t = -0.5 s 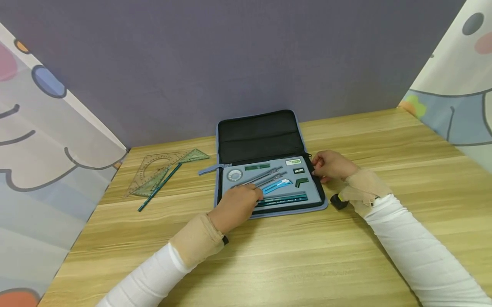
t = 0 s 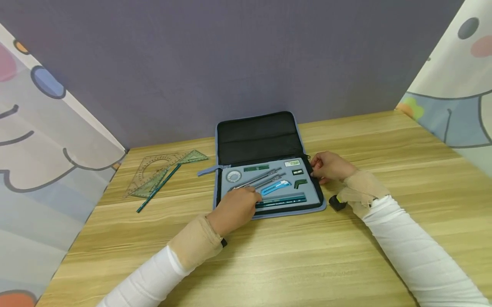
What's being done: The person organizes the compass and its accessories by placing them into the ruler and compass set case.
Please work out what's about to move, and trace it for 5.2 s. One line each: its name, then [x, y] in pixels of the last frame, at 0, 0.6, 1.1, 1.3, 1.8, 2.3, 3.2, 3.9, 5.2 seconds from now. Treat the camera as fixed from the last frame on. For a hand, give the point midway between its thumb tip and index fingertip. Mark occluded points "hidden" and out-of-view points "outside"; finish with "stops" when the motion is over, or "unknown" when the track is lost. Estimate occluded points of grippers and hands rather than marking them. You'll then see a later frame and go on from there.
teal pencil: [159, 188] [159, 188] [159, 188] [159, 188] [159, 188] [159, 187] [176, 182] [221, 179] [270, 199]
left hand: [257, 205] [257, 205] [242, 197] [213, 190] [154, 190] [148, 195] [168, 189] [207, 187] [261, 203]

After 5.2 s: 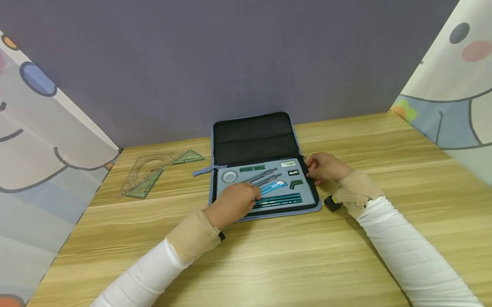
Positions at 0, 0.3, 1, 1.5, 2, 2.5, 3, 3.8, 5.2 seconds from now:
left hand: [257, 204] [258, 203] [258, 200] [258, 200] [258, 200] [259, 199] [237, 197] [163, 185] [126, 177]
right hand: [309, 173] [310, 172] [310, 172] [310, 172] [310, 173] [310, 173] [310, 173] [310, 173] [306, 138]

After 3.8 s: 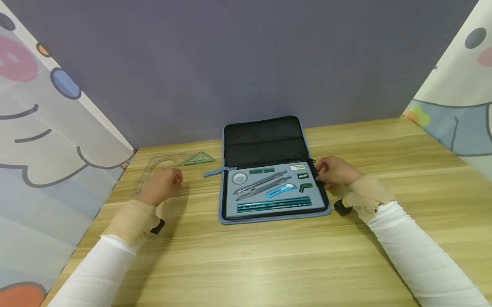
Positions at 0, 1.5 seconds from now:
left hand: [175, 184] [140, 176]
right hand: [319, 176] [315, 141]

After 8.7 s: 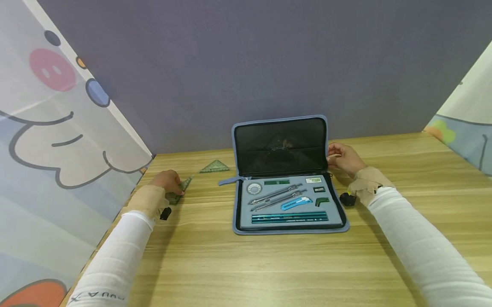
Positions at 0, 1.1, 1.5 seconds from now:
long green set square: [178, 191] [187, 178] [211, 162]
left hand: [176, 191] [191, 170] [207, 155]

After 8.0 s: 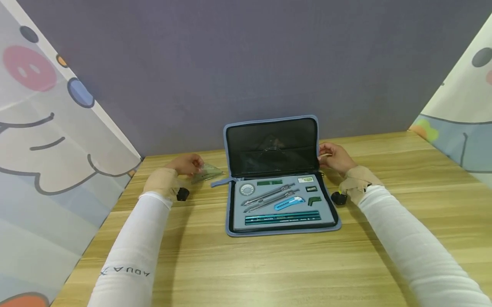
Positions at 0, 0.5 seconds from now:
small green set square: [207, 172] [209, 160]
left hand: [198, 171] [202, 154]

